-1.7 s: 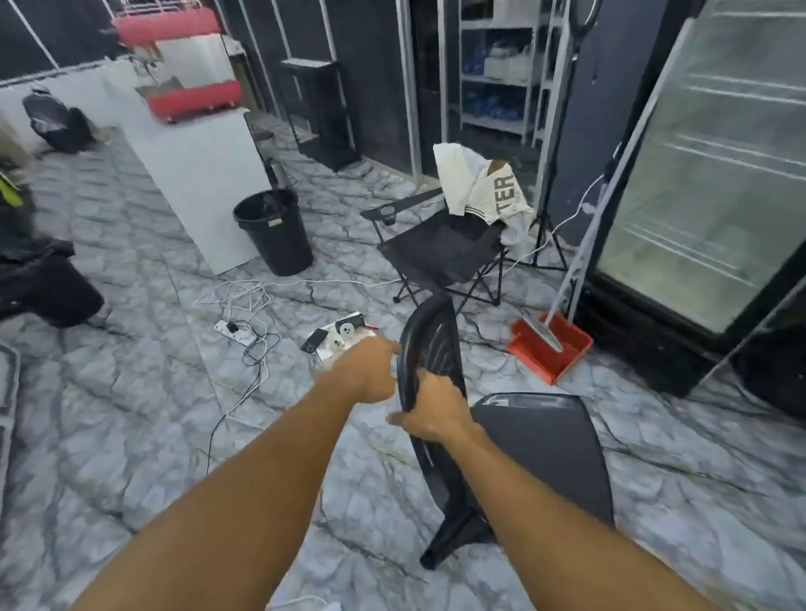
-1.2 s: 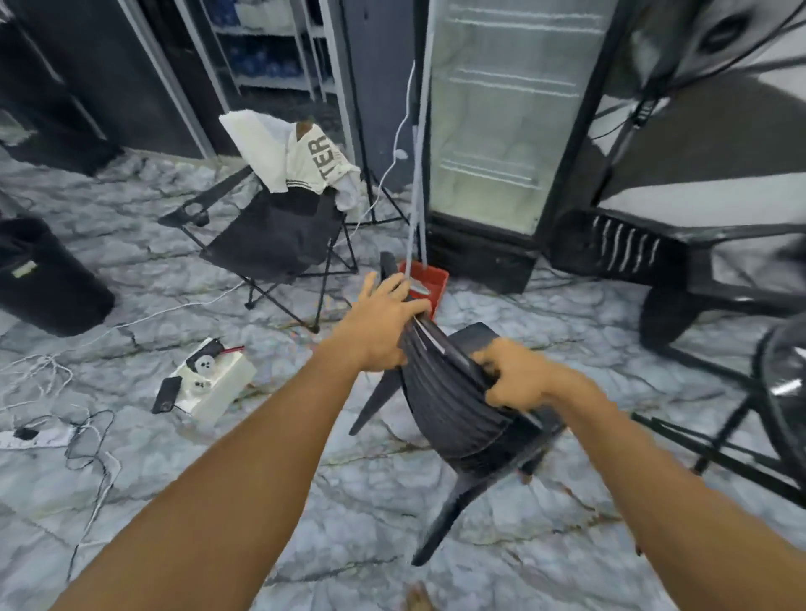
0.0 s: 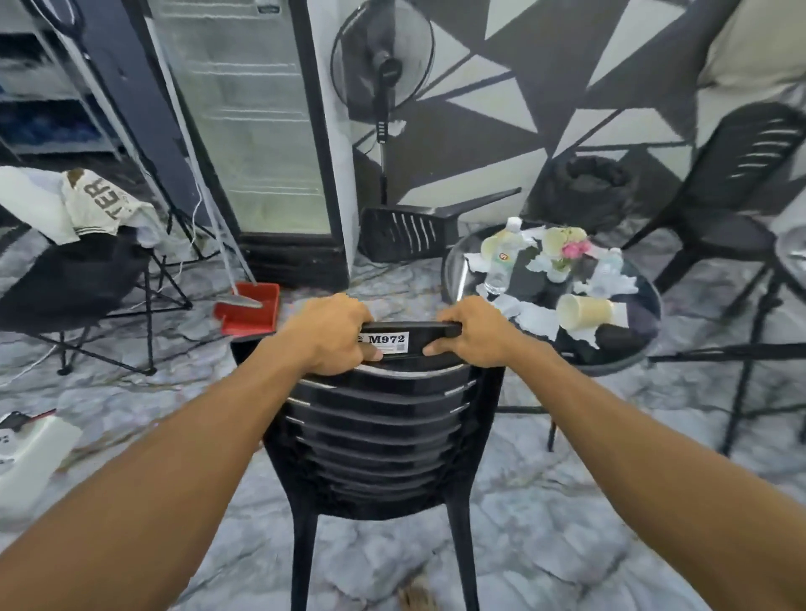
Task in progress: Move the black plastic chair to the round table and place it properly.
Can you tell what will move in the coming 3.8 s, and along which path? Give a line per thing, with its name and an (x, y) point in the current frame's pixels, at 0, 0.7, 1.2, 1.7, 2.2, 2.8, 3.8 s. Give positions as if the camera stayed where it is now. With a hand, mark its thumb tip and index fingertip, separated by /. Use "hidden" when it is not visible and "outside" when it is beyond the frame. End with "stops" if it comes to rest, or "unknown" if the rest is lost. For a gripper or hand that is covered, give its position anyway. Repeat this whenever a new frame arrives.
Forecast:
black plastic chair: (380, 441) (643, 545) (712, 523) (734, 564) (708, 562) (691, 535) outside
left hand: (385, 351)/(365, 335) (686, 461)/(650, 444) (794, 552)/(777, 546) outside/(744, 599) (750, 595)/(740, 587) (703, 564)/(702, 570) outside
right hand: (423, 350)/(437, 343) (727, 472)/(753, 469) outside outside outside (796, 565)/outside outside

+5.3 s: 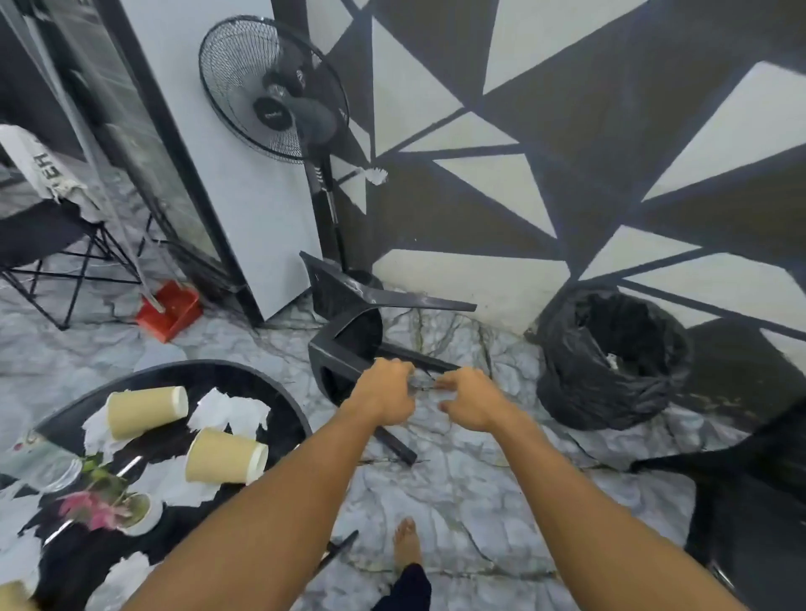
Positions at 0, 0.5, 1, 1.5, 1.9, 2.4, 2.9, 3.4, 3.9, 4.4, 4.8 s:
black plastic chair: (353, 330) (353, 330) (353, 330) (374, 319) (377, 323) (372, 315) (384, 323) (375, 313) (372, 271) (372, 271) (358, 275)
left hand: (409, 397)/(409, 376) (380, 277)/(373, 271) (355, 263)/(349, 263) (348, 274)/(341, 276) (349, 274)/(343, 276) (348, 264)/(342, 261) (355, 254)/(340, 261) (376, 242)/(369, 238) (409, 234)/(410, 236) (406, 220)/(405, 223) (395, 232)/(395, 236)
right hand: (441, 406)/(436, 387) (401, 273)/(392, 272) (364, 259)/(363, 259) (358, 286)/(355, 279) (360, 287)/(353, 282) (363, 282)/(352, 276) (392, 300)/(388, 293) (401, 285)/(390, 283) (393, 210)/(375, 204) (403, 210)/(380, 210) (366, 209)/(365, 217)

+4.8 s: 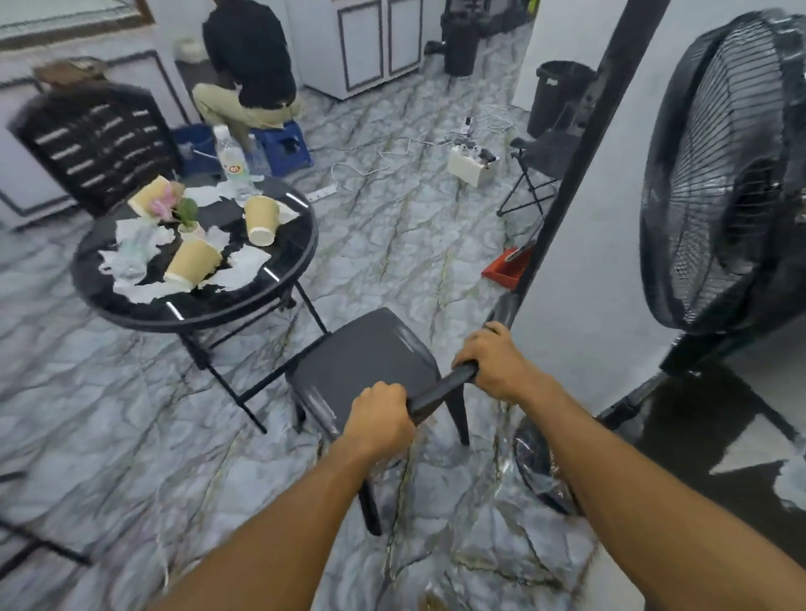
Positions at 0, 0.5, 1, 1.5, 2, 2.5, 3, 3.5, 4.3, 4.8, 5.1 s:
black plastic chair: (397, 384) (385, 394) (359, 398) (343, 404) outside stops
left hand: (400, 417)/(396, 419) (368, 423)/(370, 422) (328, 429)/(339, 431) (368, 427)/(346, 413) (35, 450)/(17, 412) outside outside outside outside outside outside
right hand: (478, 376)/(458, 374) (449, 375)/(438, 378) (415, 367)/(406, 372) (385, 408)/(390, 389) (69, 417)/(85, 380) outside outside outside outside outside outside

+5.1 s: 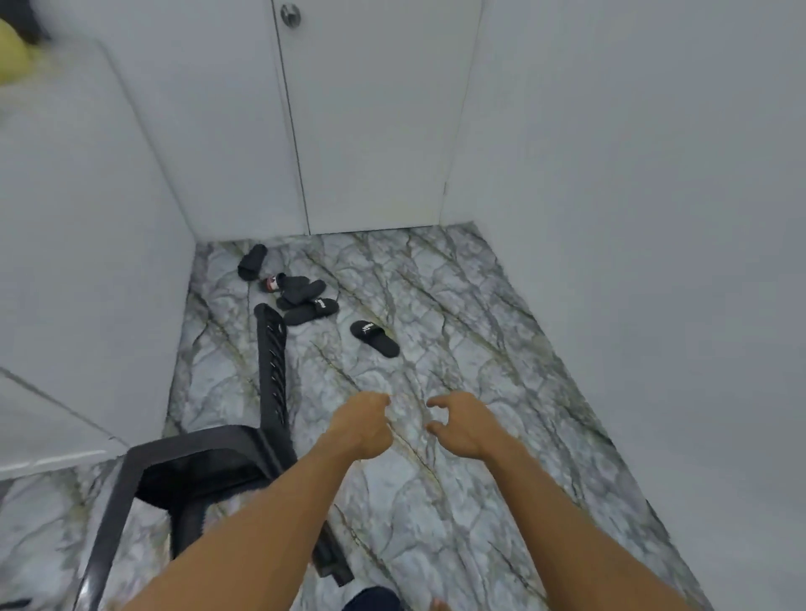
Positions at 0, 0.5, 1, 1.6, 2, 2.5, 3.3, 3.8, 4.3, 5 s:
black plastic chair: (239, 460) (239, 460) (239, 460) (206, 429) (191, 417) (183, 504) outside outside outside outside
left hand: (384, 428)/(389, 410) (323, 315)/(319, 310) (278, 275)/(271, 279) (264, 305)/(266, 307) (208, 289)/(212, 283) (114, 401)/(83, 384) outside outside outside outside
right hand: (423, 424)/(430, 403) (348, 306)/(346, 298) (291, 268)/(288, 269) (281, 300)/(276, 300) (233, 288)/(217, 286) (95, 367)/(88, 368) outside outside outside outside

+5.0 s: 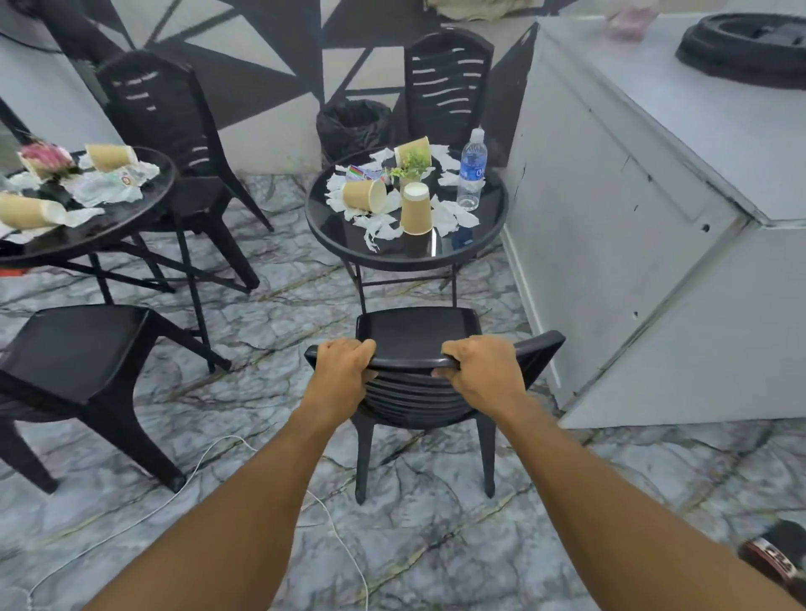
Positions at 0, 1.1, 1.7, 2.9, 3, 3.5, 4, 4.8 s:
black plastic chair: (418, 374) (413, 388) (406, 300) stops
black plastic chair: (446, 107) (446, 107) (446, 107) (446, 107) (446, 107) (446, 107) (436, 103) (428, 123)
left hand: (362, 372)/(363, 370) (278, 410)/(282, 352) (181, 269)/(189, 243) (238, 100)/(250, 98) (249, 86)/(261, 83) (306, 39)/(310, 37) (385, 13)/(394, 12) (440, 30)/(455, 25)
right hand: (436, 370)/(461, 368) (315, 397)/(321, 351) (216, 264)/(221, 247) (263, 95)/(270, 93) (271, 82)/(278, 82) (323, 35)/(330, 38) (396, 15)/(412, 16) (410, 21)/(422, 21)

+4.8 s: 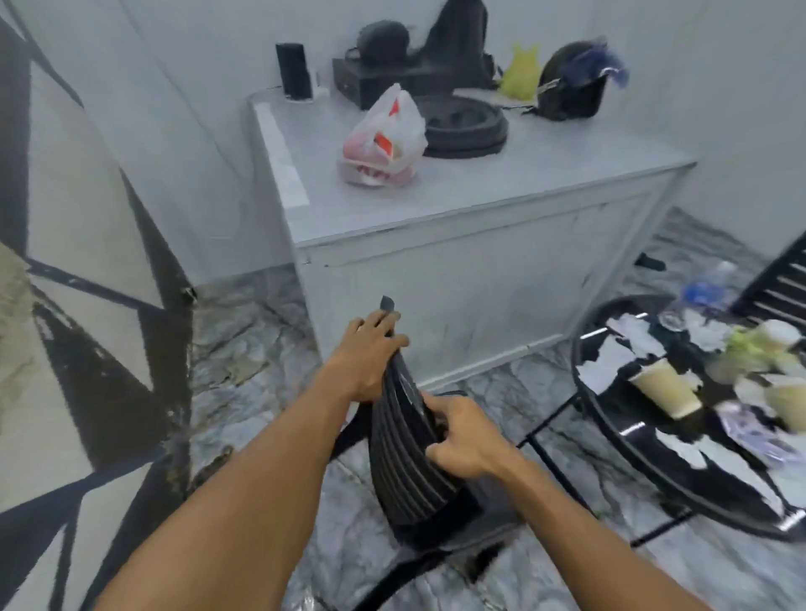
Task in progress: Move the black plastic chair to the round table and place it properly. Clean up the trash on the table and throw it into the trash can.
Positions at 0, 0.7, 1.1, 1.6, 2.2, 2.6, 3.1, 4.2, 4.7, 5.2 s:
black plastic chair: (428, 466) (501, 473) (509, 506) (489, 508) (501, 529) (497, 515) stops
crushed drink can: (753, 432) (753, 432) (753, 432) (753, 432) (753, 432) (753, 432) (753, 432) (753, 432) (781, 425) (731, 476)
brown paper cup: (788, 406) (788, 406) (788, 406) (788, 406) (788, 406) (788, 406) (788, 406) (797, 405) (799, 403) (733, 409)
left hand: (383, 390)/(401, 346) (561, 422)/(555, 388) (483, 521)/(490, 514) (444, 521)/(439, 526) outside/(553, 536) outside/(713, 582) outside outside/(775, 389) outside/(777, 383) outside/(732, 429)
right hand: (433, 450)/(407, 422) (608, 464)/(628, 479) (545, 583)/(554, 589) outside outside/(567, 590) outside outside outside outside (799, 449)/(804, 372)

